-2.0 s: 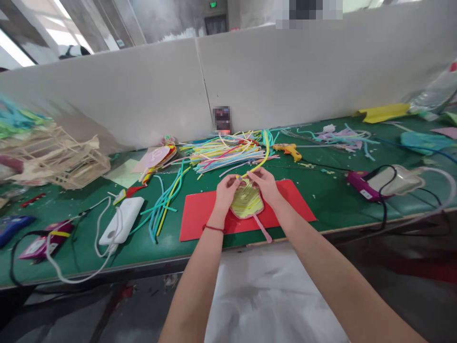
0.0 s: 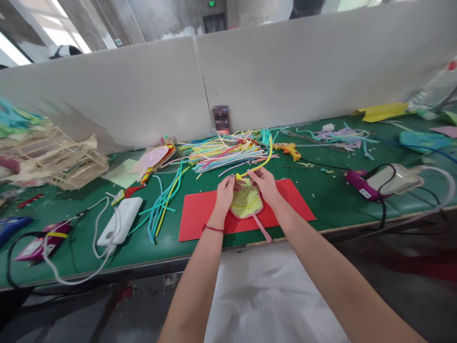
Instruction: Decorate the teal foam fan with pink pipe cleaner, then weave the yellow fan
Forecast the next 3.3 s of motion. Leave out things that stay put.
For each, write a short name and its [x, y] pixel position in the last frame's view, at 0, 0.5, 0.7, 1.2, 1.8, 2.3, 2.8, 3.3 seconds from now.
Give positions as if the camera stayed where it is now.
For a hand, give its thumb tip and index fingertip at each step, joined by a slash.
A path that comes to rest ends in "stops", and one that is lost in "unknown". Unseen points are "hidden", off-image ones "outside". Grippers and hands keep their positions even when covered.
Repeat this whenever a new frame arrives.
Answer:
yellow pipe cleaner: [267, 160] [266, 159] [263, 162] [250, 156] [248, 156] [244, 155] [240, 154] [239, 156]
left hand: [235, 173]/[238, 181] [231, 173]/[237, 178] [238, 176]/[239, 172] [241, 183]/[243, 178] [241, 183]/[243, 180] stops

